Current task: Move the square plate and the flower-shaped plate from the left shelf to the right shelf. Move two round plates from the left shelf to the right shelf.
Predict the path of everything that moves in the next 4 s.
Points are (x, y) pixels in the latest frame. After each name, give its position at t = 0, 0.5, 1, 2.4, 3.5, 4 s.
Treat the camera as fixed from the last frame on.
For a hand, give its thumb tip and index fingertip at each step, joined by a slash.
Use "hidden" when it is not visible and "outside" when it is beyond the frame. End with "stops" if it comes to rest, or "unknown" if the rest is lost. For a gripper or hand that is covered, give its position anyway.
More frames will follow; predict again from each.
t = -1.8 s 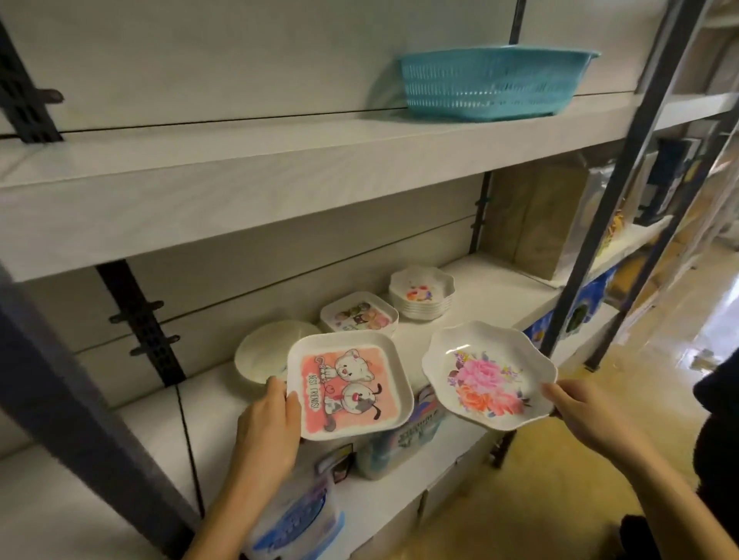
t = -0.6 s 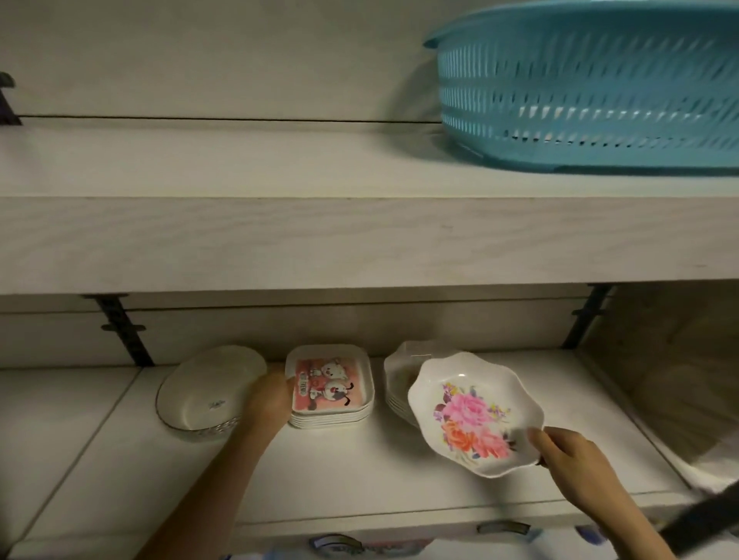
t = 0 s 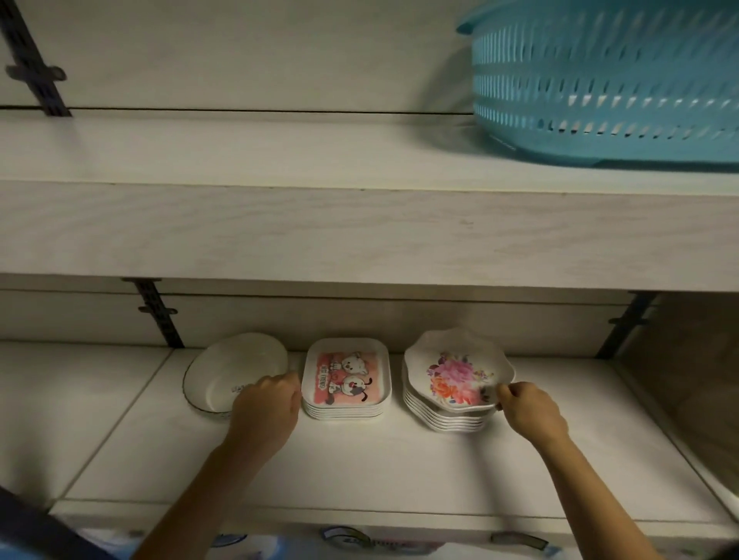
left hand: (293, 390)/(291, 399) (282, 409)/(279, 420) (201, 417)/(199, 414) outside outside outside
right hand: (502, 385)/(499, 403) (476, 384)/(488, 421) (341, 396)/(354, 402) outside outside outside

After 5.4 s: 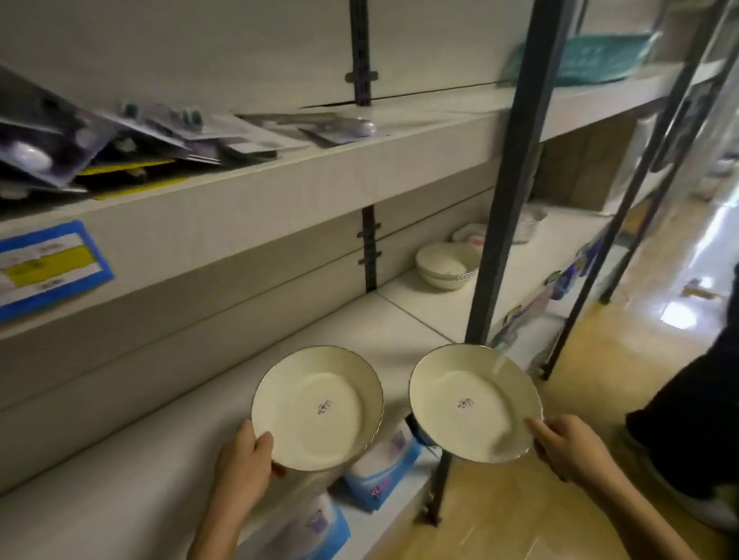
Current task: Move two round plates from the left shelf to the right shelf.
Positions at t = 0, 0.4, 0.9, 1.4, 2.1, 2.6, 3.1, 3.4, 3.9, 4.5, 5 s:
round cream plate: (475, 403) (665, 366) (711, 306) (591, 239) (470, 240) (487, 231) hidden hidden hidden hidden hidden
round cream plate: (318, 408) (504, 374) (568, 311) (507, 262) (476, 256) (464, 247) (453, 256) (453, 255) (450, 257) (470, 268) (482, 274)
stack of round cream plates: (448, 264) (448, 264) (448, 264) (448, 264) (448, 264) (448, 264) (448, 264) (448, 264) (465, 279) (486, 294) (495, 303)
left hand: (263, 437)/(272, 437) (465, 377)/(469, 380) (540, 313)/(540, 323) (495, 269)/(492, 277) (528, 294)/(499, 288) (463, 261)/(463, 261) (450, 260)/(452, 272) (442, 260)/(432, 273) (435, 268)/(419, 266) (462, 281)/(450, 278) (471, 289)/(452, 286)
right hand: (520, 418)/(531, 455) (704, 390)/(729, 425) outside (611, 250)/(620, 266) (479, 241)/(483, 256) (498, 236)/(517, 250) (511, 242)/(524, 250) (499, 240)/(495, 247) (470, 248)/(463, 245) (492, 264)/(476, 255) (504, 264)/(489, 257)

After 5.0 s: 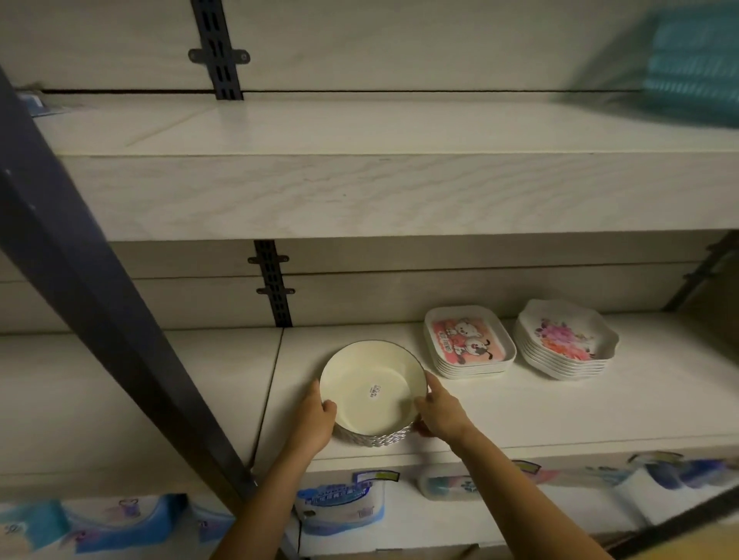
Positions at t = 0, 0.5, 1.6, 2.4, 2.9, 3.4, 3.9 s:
square cartoon plate: (469, 338) (469, 338) (476, 357) (494, 391) stops
stack of round cream plates: (375, 439) (395, 425) stops
stack of square plates: (473, 372) (473, 372) (486, 393) (504, 431) (511, 432) hidden hidden
stack of flower-shaped plates: (561, 367) (561, 367) (561, 367) (561, 367) (561, 367) (561, 367) (575, 373)
left hand: (329, 400)/(323, 379) (413, 356)/(414, 335) (481, 389)/(447, 372) (463, 401)/(455, 387) (473, 399)/(455, 363) (547, 335)/(525, 321) (545, 342)/(529, 337)
right hand: (413, 394)/(415, 369) (518, 364)/(516, 357) (498, 368)/(507, 371) (538, 387)/(524, 371) (565, 384)/(556, 377) (624, 346)/(623, 341) (609, 337)/(598, 330)

